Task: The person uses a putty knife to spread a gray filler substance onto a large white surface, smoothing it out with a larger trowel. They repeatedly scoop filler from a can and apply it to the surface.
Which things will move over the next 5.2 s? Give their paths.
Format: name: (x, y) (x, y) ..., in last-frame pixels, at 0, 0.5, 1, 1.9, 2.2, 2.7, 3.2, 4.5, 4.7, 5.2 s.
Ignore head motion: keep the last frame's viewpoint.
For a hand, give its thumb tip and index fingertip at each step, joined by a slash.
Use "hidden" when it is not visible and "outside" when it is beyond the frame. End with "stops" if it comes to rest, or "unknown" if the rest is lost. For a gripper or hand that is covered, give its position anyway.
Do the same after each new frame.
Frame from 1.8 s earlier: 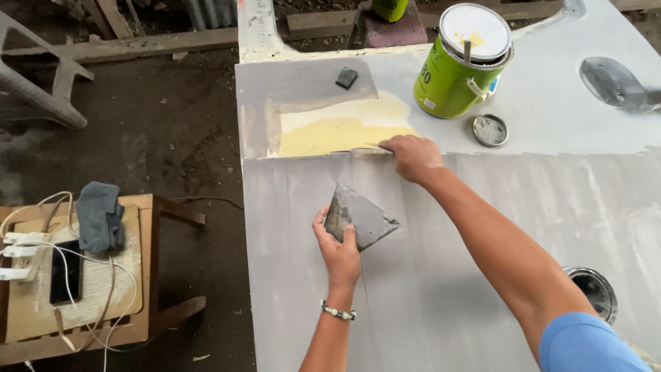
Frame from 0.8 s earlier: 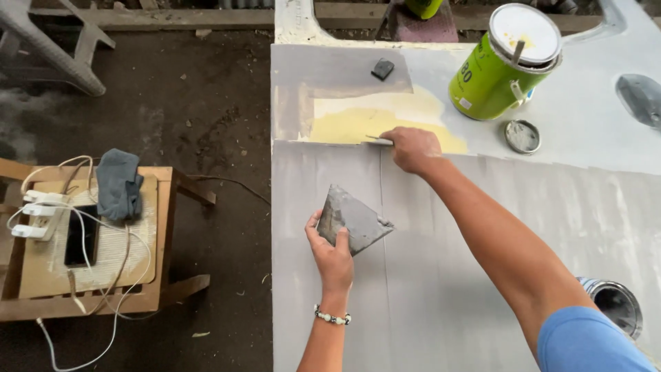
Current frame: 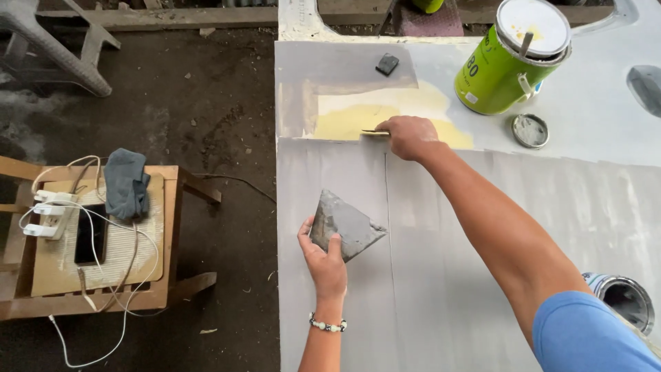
putty-smeared metal scraper: (344, 226) (342, 230) (344, 249) (344, 364) outside outside outside (300, 333) (290, 298) (275, 280)
dark gray metal scraper: (378, 132) (381, 146) (382, 174) (384, 295) (394, 371) outside outside (376, 307) (356, 303) (326, 165)
left hand: (336, 235)/(316, 217) (334, 238)/(313, 219) (336, 257)/(315, 238) outside/(308, 352) outside outside outside (287, 346)/(266, 317) (281, 308)/(257, 285) (264, 293)/(244, 271)
right hand: (397, 136)/(378, 130) (401, 151)/(381, 146) (402, 179)/(381, 171) (406, 308)/(384, 293) outside/(390, 369) outside outside (386, 310)/(381, 292) (366, 304)/(362, 287) (346, 175)/(330, 163)

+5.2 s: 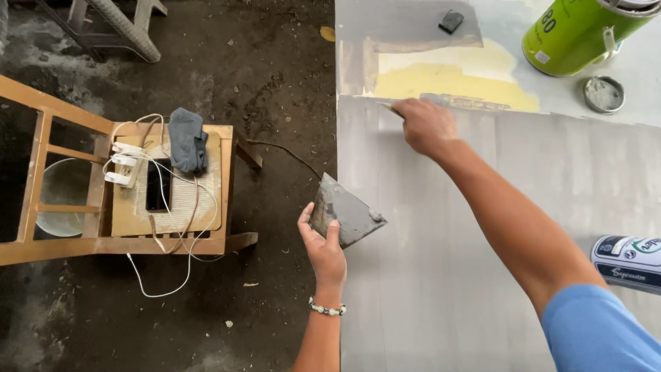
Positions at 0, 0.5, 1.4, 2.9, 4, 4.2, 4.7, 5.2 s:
putty-smeared metal scraper: (344, 212) (345, 213) (341, 233) outside (485, 236) (482, 192) (473, 184) (470, 245)
dark gray metal scraper: (393, 107) (383, 102) (375, 139) outside (553, 212) (530, 143) (492, 128) (507, 212)
left hand: (334, 222)/(315, 203) (335, 223)/(316, 205) (330, 244)/(311, 225) outside (476, 246)/(454, 225) (474, 200)/(453, 180) (466, 192)/(446, 172) (461, 255)/(441, 232)
right hand: (413, 117)/(396, 106) (406, 112)/(387, 103) (395, 143)/(379, 138) outside (560, 221)/(545, 201) (542, 157)/(527, 136) (513, 135)/(493, 125) (523, 226)/(501, 210)

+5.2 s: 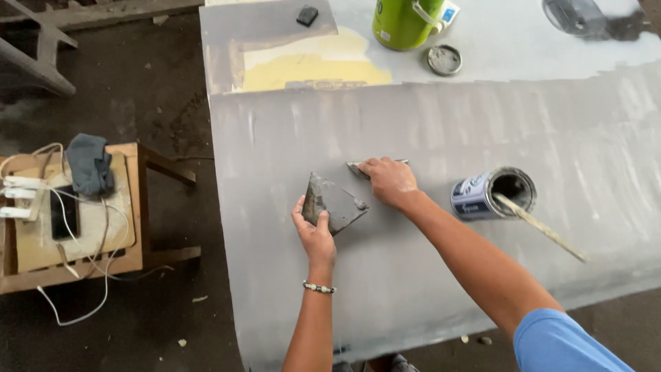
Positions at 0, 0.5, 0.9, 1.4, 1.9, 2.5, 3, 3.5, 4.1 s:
putty-smeared metal scraper: (332, 203) (330, 268) (334, 309) (334, 344) outside outside outside outside (463, 323)
dark gray metal scraper: (365, 168) (389, 258) (400, 300) (408, 368) outside outside outside outside outside
left hand: (324, 212)/(305, 196) (321, 281)/(301, 261) (325, 319)/(304, 298) (325, 355)/(304, 332) outside outside outside outside (462, 353)/(462, 321)
right hand: (378, 178)/(361, 168) (394, 273)/(379, 258) (401, 320)/(387, 299) outside/(394, 365) outside outside outside outside outside/(507, 370)

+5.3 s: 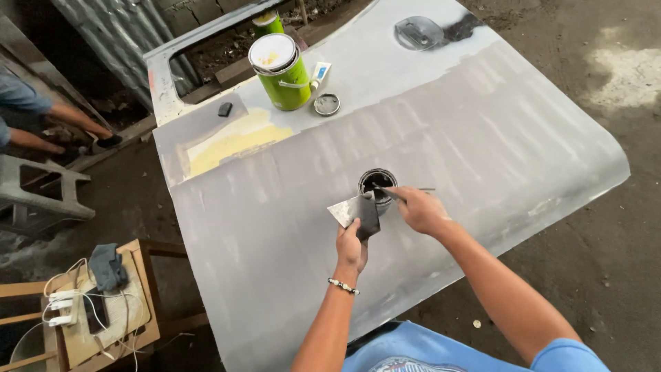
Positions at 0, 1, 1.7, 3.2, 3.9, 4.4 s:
putty-smeared metal scraper: (354, 215) (358, 203) (361, 198) (348, 218) (356, 240) (362, 220)
dark gray metal scraper: (398, 192) (367, 222) (357, 220) (383, 201) (396, 202) (405, 201)
wooden stir stick: (406, 193) (406, 193) (406, 193) (406, 193) (401, 166) (404, 165)
left hand: (356, 220)/(355, 207) (340, 194)/(371, 190) (345, 200)/(372, 190) (328, 214)/(341, 198) (339, 231)/(362, 215) (347, 210)/(369, 201)
right hand: (400, 205)/(385, 192) (384, 227)/(371, 211) (373, 228)/(357, 208) (384, 191)/(386, 188) (387, 189)/(394, 182) (399, 186)/(402, 189)

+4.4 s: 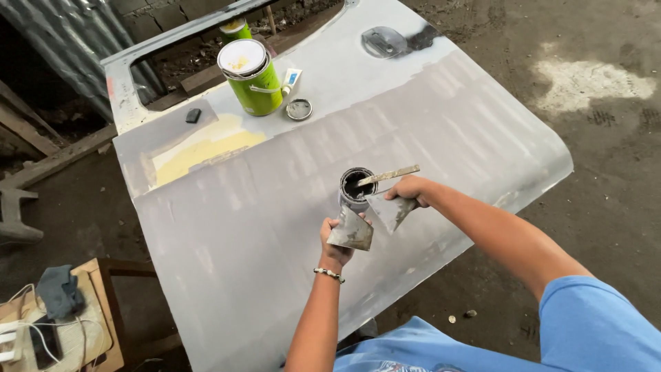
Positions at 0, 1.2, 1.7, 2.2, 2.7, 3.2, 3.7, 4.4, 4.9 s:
putty-smeared metal scraper: (351, 230) (358, 265) (360, 367) outside outside outside outside outside outside
dark gray metal scraper: (391, 210) (439, 219) (385, 304) (371, 356) (347, 366) (328, 360) (331, 360) (328, 356) (313, 340)
wooden stir stick: (389, 175) (406, 156) stops
left hand: (335, 220)/(357, 211) (344, 255)/(366, 241) (348, 326)/(362, 328) outside outside outside outside outside (308, 362)/outside
right hand: (385, 195)/(388, 198) (431, 206)/(433, 210) (393, 289)/(386, 289) (386, 349)/(374, 345) (359, 369)/outside (349, 368)/(346, 371) (351, 354)/(349, 356) (348, 356)/(344, 349) (335, 340)/(335, 343)

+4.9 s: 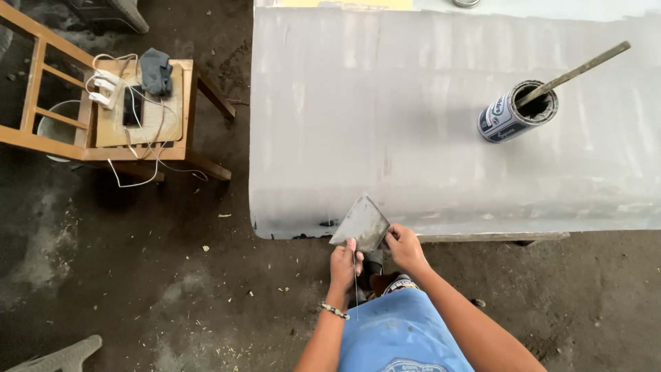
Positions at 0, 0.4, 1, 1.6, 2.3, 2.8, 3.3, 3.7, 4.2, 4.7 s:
putty-smeared metal scraper: (355, 281) (353, 284) (347, 278) (344, 285) (348, 280) (346, 273) (360, 243) (363, 218) (354, 179) (334, 135)
dark gray metal scraper: (362, 224) (359, 224) (351, 222) (349, 229) (354, 219) (354, 210) (372, 179) (373, 162) (365, 127) (354, 89)
left hand: (350, 239)/(357, 257) (347, 239)/(352, 254) (341, 237)/(350, 256) (338, 244)/(347, 264) (341, 234)/(351, 254) (340, 224)/(349, 243) (357, 192)/(362, 208) (359, 174)/(362, 187) (351, 139)/(357, 153) (338, 98)/(342, 110)
right hand: (384, 233)/(381, 237) (391, 217)/(392, 206) (374, 237)/(374, 209) (379, 244)/(377, 222) (372, 201)/(379, 173) (375, 222)/(370, 188) (398, 166)/(392, 143) (411, 114)/(432, 94) (370, 94)/(388, 66) (378, 44)/(399, 26)

